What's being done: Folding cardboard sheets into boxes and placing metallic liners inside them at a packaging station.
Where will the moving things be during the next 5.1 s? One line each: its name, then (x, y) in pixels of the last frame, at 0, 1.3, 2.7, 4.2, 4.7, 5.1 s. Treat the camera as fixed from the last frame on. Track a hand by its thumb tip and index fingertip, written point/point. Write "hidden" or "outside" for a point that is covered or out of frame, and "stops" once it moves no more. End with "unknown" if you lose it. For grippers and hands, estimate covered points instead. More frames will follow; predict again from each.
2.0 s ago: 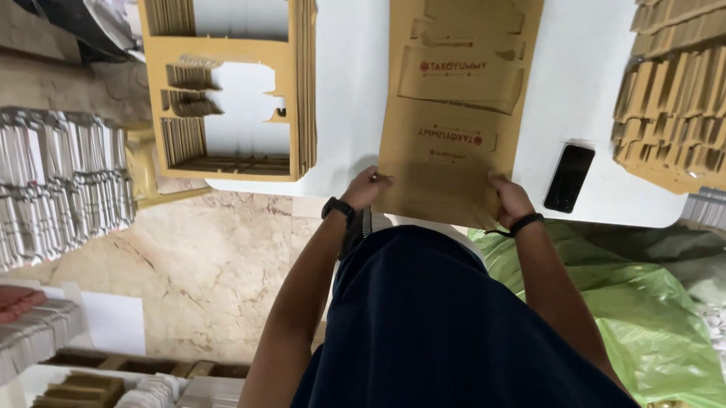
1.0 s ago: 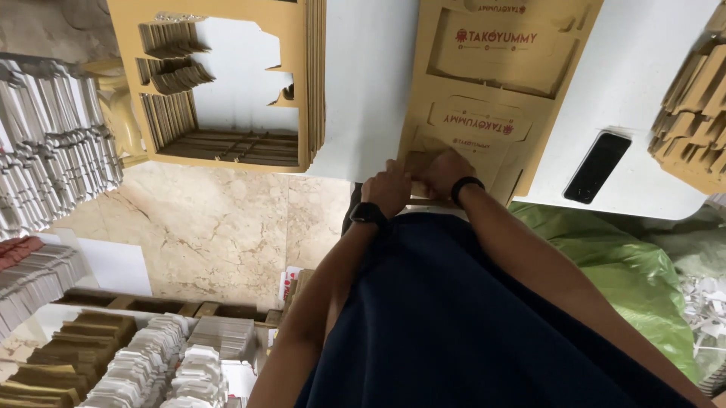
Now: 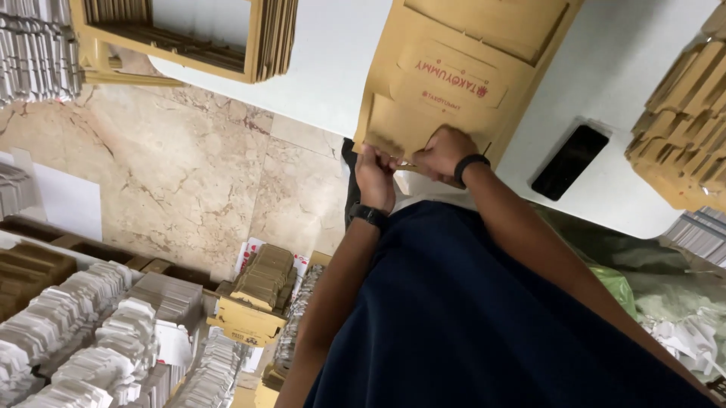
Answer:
brown cardboard cut-out frame: (467, 48) (456, 52) (463, 38) (453, 44) (455, 50) (464, 43)
left hand: (365, 144)/(379, 152) (441, 88)/(435, 53) (399, 56)/(371, 69) (384, 84)/(370, 86) (385, 96)/(370, 81) (401, 99)/(391, 73)
right hand: (414, 157)/(424, 170) (466, 186)/(457, 197) (403, 86)/(400, 97) (390, 120)/(400, 120) (394, 120)/(393, 125) (404, 66)/(404, 94)

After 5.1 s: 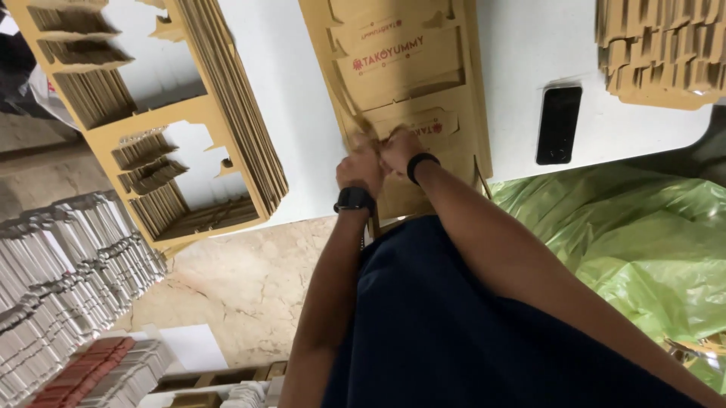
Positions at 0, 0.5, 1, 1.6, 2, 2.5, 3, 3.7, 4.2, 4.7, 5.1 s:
left hand: (385, 168)/(367, 154) (371, 161)/(345, 146) (368, 160)/(346, 146) (459, 125)/(391, 102) (459, 123)/(391, 102) (448, 123)/(386, 101) (466, 138)/(404, 99) (455, 137)/(404, 102) (445, 148)/(407, 103) (443, 134)/(405, 103) (447, 132)/(404, 103)
right hand: (372, 148)/(384, 166) (404, 131)/(408, 148) (461, 130)/(478, 125) (461, 131)/(473, 129) (451, 116)/(463, 125) (453, 124)/(480, 132) (467, 143)/(473, 137) (461, 160)/(469, 156) (464, 151)/(474, 158) (462, 132)/(478, 135) (454, 134)/(455, 141)

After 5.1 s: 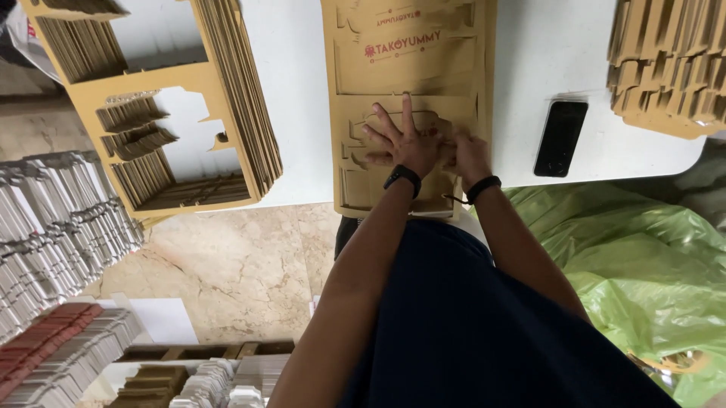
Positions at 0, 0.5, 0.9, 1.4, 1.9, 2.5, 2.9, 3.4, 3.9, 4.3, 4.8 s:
brown cardboard cut-out frame: (406, 102) (407, 97) (407, 99) (403, 103) (406, 107) (428, 172) (448, 199) (370, 216) (150, 181) outside (154, 73)
left hand: (443, 132)/(403, 97) (437, 133)/(405, 92) (391, 116)/(353, 89) (360, 128)/(341, 105) (365, 134)/(348, 108) (418, 210)/(406, 185) (415, 230)/(411, 194) (309, 314)/(288, 289) (93, 234)/(24, 199) outside (96, 80)/(75, 65)
right hand: (450, 134)/(450, 142) (461, 124)/(473, 138) (463, 125)/(459, 132) (463, 121)/(463, 125) (407, 177)/(401, 159) (407, 172)/(410, 174) (473, 206)/(465, 204) (438, 145)/(461, 91) (253, 172)/(250, 117) (71, 82)/outside (221, 89)/(217, 51)

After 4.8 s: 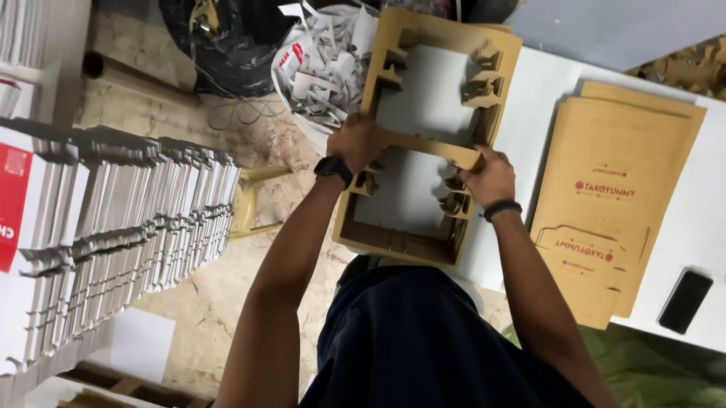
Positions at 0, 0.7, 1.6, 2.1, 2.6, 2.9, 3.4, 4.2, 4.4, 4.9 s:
bunch of die-cut Takoyummy box blanks: (576, 274) (576, 274) (555, 277) outside outside outside outside outside outside outside
bunch of foil-backed Takoyummy cardboard sheets: (601, 198) (601, 198) (601, 198) (601, 198) (601, 198) (601, 198) (601, 198) (601, 198) (605, 213) (608, 214)
left hand: (372, 131)/(374, 118) (405, 179)/(389, 149) (559, 284)/(503, 262) (725, 368)/(708, 348) outside outside outside (528, 276)/(497, 261) (531, 281)/(499, 265) (533, 304)/(521, 275)
right hand: (463, 174)/(475, 148) (575, 294)/(600, 298) (596, 313)/(613, 314) outside outside outside outside outside (670, 294)/(672, 282) (603, 317)/(619, 287)

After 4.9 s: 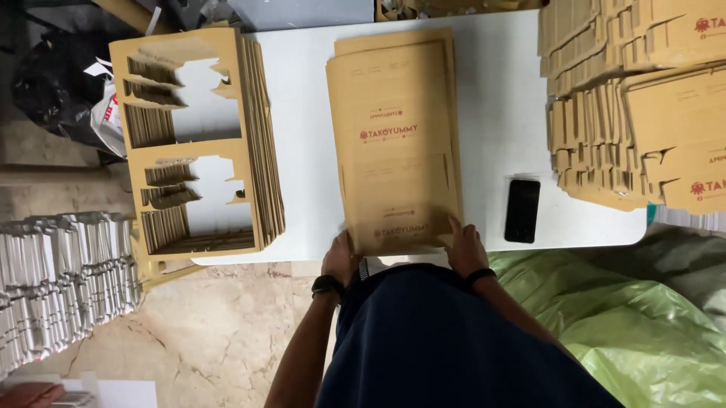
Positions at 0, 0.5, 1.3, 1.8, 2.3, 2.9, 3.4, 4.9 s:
bunch of foil-backed Takoyummy cardboard sheets: (392, 150) (395, 154) (394, 163) (395, 164) (396, 159) (394, 166) (396, 169) (395, 173)
left hand: (362, 257)/(348, 233) (363, 263)/(347, 229) (376, 264)/(356, 242) (354, 230)/(356, 235) (355, 226)/(347, 225) (367, 243)/(341, 217) (362, 260)/(349, 242) (367, 232)/(357, 225)
right hand: (447, 248)/(452, 214) (447, 245)/(460, 216) (448, 244)/(458, 218) (460, 238)/(463, 225) (448, 230)/(458, 231) (447, 239)/(464, 220) (447, 247)/(460, 219) (440, 217)/(448, 210)

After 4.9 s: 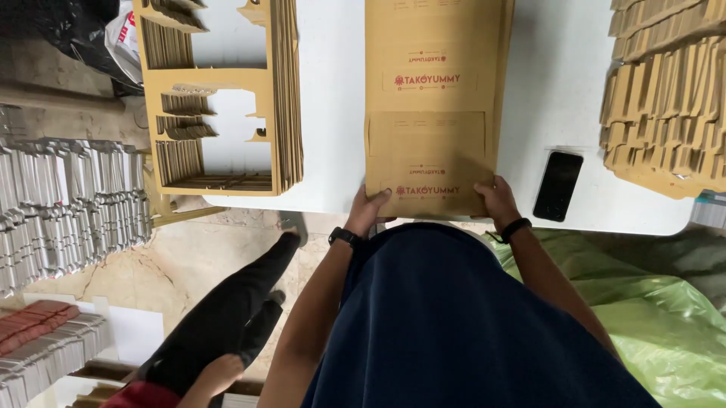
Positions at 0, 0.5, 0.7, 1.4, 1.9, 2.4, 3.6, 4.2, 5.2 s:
bunch of foil-backed Takoyummy cardboard sheets: (429, 130) (431, 138) (432, 138) (442, 78) (440, 111) (440, 129) (424, 142) (424, 143) (428, 134)
left hand: (392, 189)/(381, 182) (387, 169)/(380, 168) (384, 159)/(381, 163) (385, 85)/(371, 86) (388, 115)/(379, 117) (374, 146)/(375, 119) (384, 228)/(362, 187) (386, 230)/(364, 185) (388, 195)/(376, 202)
right hand: (470, 183)/(479, 177) (505, 167)/(515, 153) (483, 166)/(494, 133) (497, 77)/(497, 88) (493, 99)/(497, 109) (512, 142)/(522, 124) (469, 221)/(472, 187) (465, 222)/(475, 184) (537, 196)/(573, 193)

